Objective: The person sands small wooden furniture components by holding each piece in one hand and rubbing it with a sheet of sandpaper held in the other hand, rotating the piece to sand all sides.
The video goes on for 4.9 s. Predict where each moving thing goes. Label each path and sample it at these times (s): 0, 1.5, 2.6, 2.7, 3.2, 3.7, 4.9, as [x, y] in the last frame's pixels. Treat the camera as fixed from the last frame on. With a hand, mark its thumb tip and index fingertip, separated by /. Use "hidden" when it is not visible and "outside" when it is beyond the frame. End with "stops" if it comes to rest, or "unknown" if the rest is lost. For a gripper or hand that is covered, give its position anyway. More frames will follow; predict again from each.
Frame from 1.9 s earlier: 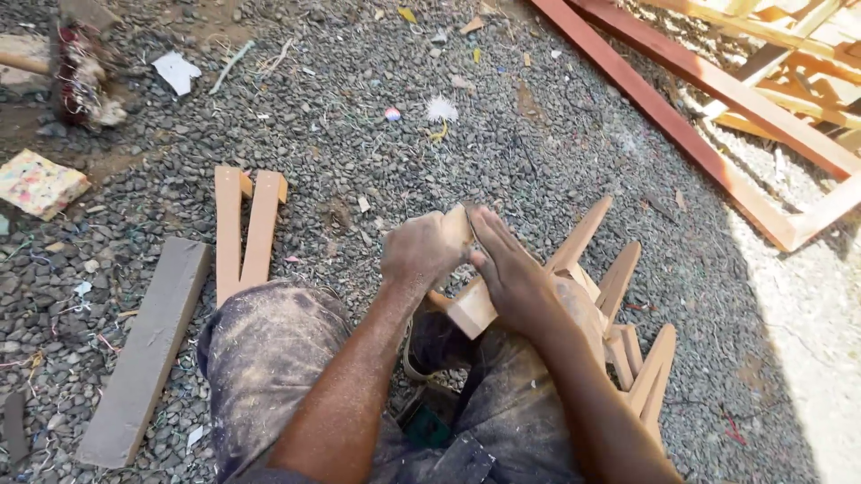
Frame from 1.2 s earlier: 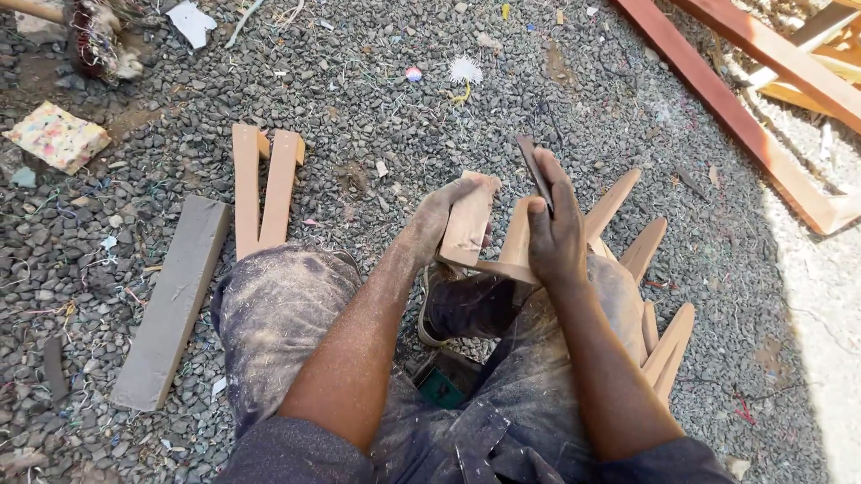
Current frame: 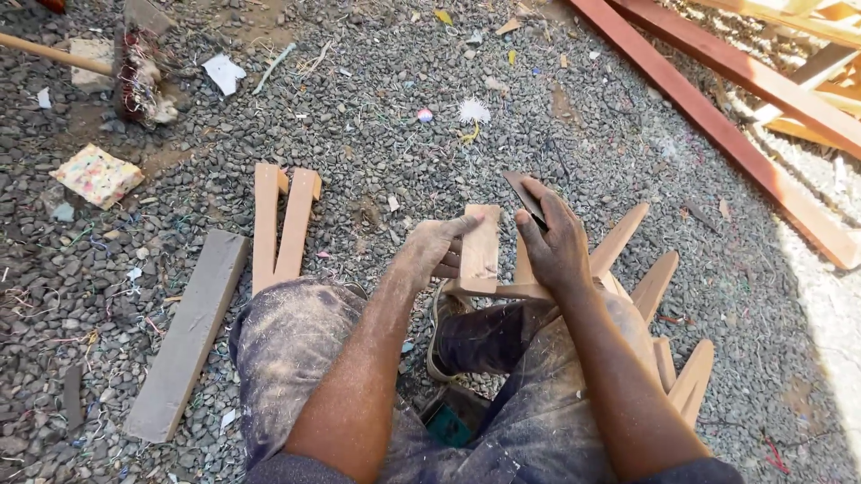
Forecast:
forked wooden furniture piece with two end blocks: [490, 276] [490, 287] [492, 291] [494, 294] [499, 297] [515, 299] [516, 305]
dark folded sandpaper sheet: [525, 196] [529, 202] [523, 214] [522, 215] [527, 219] [537, 221] [535, 230]
left hand: [477, 220]/[470, 238] [465, 199]/[485, 229] [465, 207]/[473, 253] [466, 203]/[474, 257] [480, 220]/[477, 244] [501, 229]/[496, 242] [506, 239]/[498, 256]
right hand: [518, 213]/[524, 183] [537, 213]/[527, 189] [526, 221]/[518, 204] [527, 222]/[517, 205] [531, 225]/[520, 211] [540, 223]/[534, 211] [570, 238]/[560, 219]

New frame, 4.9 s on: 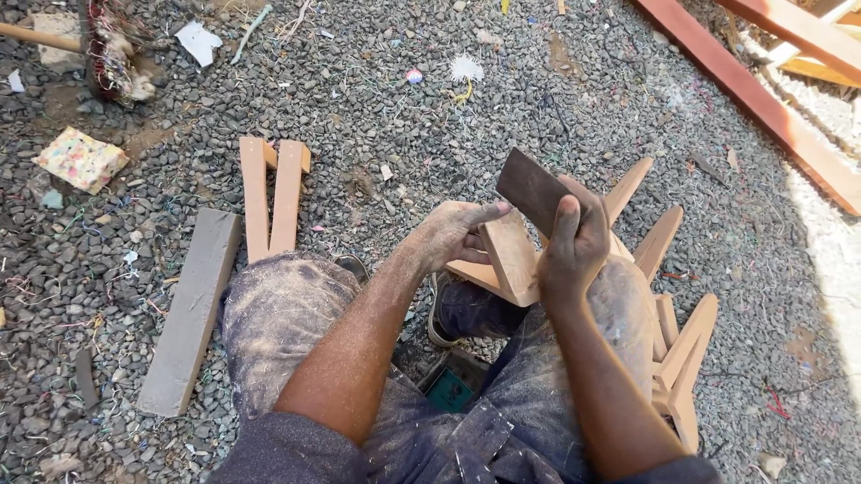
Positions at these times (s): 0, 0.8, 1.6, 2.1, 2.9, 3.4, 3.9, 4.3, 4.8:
forked wooden furniture piece with two end blocks: [515, 272] [517, 271] [579, 239] [585, 241] [577, 246] [537, 241] [426, 106] outside [792, 123]
dark folded sandpaper sheet: [533, 192] [441, 187] [491, 238] [491, 244] [493, 241] [459, 228] [436, 184] [439, 179] [577, 238]
left hand: [503, 204]/[496, 221] [440, 170]/[438, 180] [479, 212]/[500, 222] [493, 211]/[502, 234] [484, 212]/[492, 236] [444, 211]/[457, 229] [409, 161]/[438, 178] [423, 148]/[426, 170] [543, 190]/[547, 224]
right hand: [569, 199]/[560, 179] [561, 201]/[571, 190] [489, 203]/[530, 181] [498, 207]/[534, 189] [520, 209]/[524, 191] [479, 225]/[485, 243] [513, 236]/[490, 218] [510, 279]/[498, 263] [616, 226]/[622, 230]

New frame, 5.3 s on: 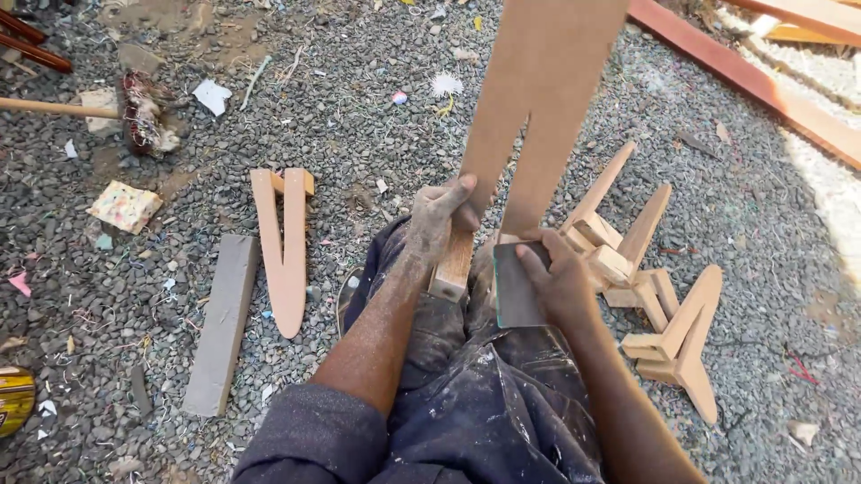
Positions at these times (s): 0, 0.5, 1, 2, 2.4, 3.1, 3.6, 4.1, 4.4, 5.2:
forked wooden furniture piece with two end blocks: [535, 94] [522, 76] [530, 91] [534, 79] [529, 73] [634, 106] [635, 280] [618, 277] [594, 268] [572, 257]
dark folded sandpaper sheet: [519, 285] [536, 273] [559, 321] [572, 324] [566, 312] [563, 308] [548, 269] [512, 245] [492, 245] [495, 242]
left hand: [464, 181]/[468, 220] [483, 224]/[477, 204] [467, 224]/[470, 214] [516, 250]/[507, 223] [515, 242]/[503, 243] [479, 219]/[464, 185] [485, 255]/[463, 204] [492, 255]/[469, 209] [439, 214]/[447, 199] [473, 245]/[472, 194]
right hand: [515, 247]/[522, 234] [554, 244]/[553, 235] [543, 273]/[526, 247] [532, 279]/[515, 241] [538, 269]/[527, 218] [561, 249]/[554, 259] [543, 277]/[568, 233] [505, 253]/[503, 224] [501, 271]/[482, 224] [495, 252]/[488, 225]

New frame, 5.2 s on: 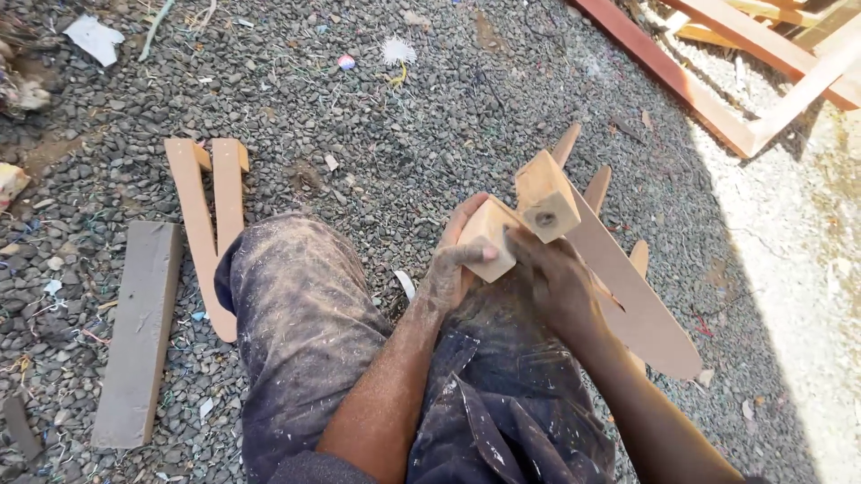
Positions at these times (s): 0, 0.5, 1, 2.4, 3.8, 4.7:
dark folded sandpaper sheet: [517, 250] [518, 253] [537, 258] [544, 272] [506, 253] [514, 237]
left hand: [498, 254]/[486, 195] [497, 251]/[487, 200] [522, 289]/[496, 199] [498, 279]/[498, 208] [493, 267]/[487, 203] [498, 265]/[488, 202]
right hand: [518, 261]/[508, 230] [520, 270]/[513, 243] [530, 277]/[521, 235] [549, 297]/[544, 254] [519, 277]/[500, 254] [534, 254]/[510, 221]

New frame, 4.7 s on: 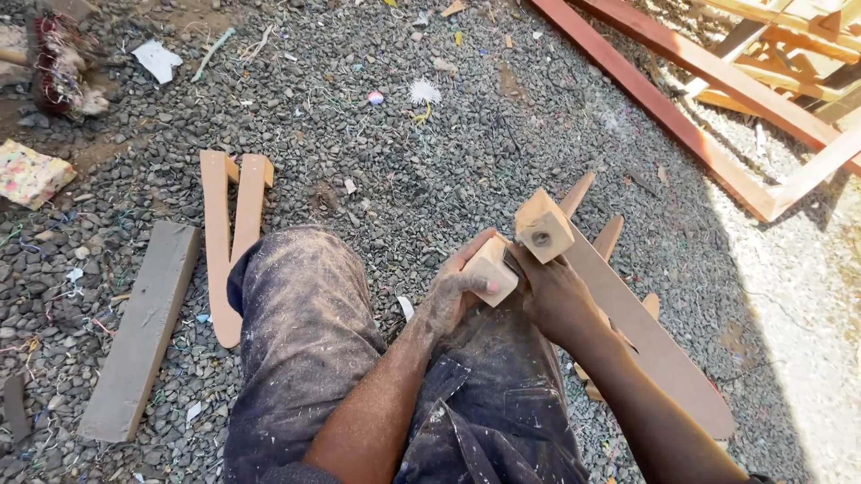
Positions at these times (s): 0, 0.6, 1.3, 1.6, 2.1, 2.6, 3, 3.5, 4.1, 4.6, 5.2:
forked wooden furniture piece with two end blocks: [612, 309] [610, 311] [610, 311] [612, 309] [613, 307] [622, 313] [643, 336] [619, 310] [617, 307] [619, 310] [620, 316]
dark folded sandpaper sheet: [515, 265] [506, 282] [519, 281] [525, 280] [534, 280] [539, 282] [566, 281] [527, 283] [521, 279] [516, 282] [515, 270]
right hand: [533, 283]/[513, 250] [509, 303]/[508, 271] [505, 297]/[517, 279] [512, 293]/[511, 280] [527, 295]/[524, 256] [518, 297]/[542, 256] [545, 293]/[555, 276] [532, 299]/[519, 271] [517, 297]/[507, 263] [533, 307]/[510, 271] [530, 293]/[506, 254]

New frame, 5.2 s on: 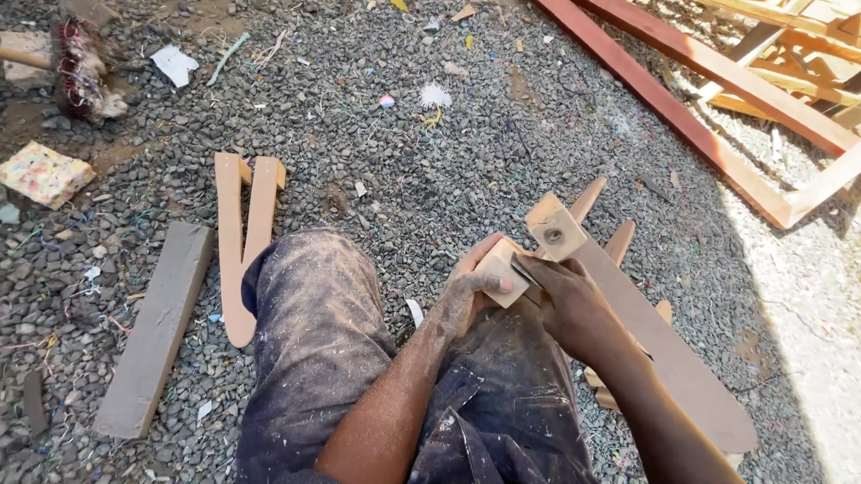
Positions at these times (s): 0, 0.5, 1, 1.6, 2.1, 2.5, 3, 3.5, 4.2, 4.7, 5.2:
forked wooden furniture piece with two end blocks: [632, 323] [635, 324] [657, 341] [659, 337] [656, 333] [608, 352] [600, 348] [599, 350] [600, 350] [608, 355] [590, 354]
dark folded sandpaper sheet: [526, 274] [541, 272] [554, 268] [546, 263] [542, 270] [551, 262] [543, 256] [535, 249] [546, 256] [569, 271] [544, 261]
left hand: [514, 284]/[504, 236] [508, 288]/[501, 235] [496, 275]/[501, 231] [495, 267]/[501, 233] stops
right hand: [541, 298]/[517, 258] [549, 291]/[548, 275] [550, 276]/[556, 264] [546, 273]/[546, 261] [540, 290]/[540, 260] [559, 281]/[556, 262] [548, 268]/[545, 257] [540, 264]/[539, 253] [548, 271]/[550, 260] [570, 290]/[567, 274] [540, 275]/[543, 266]

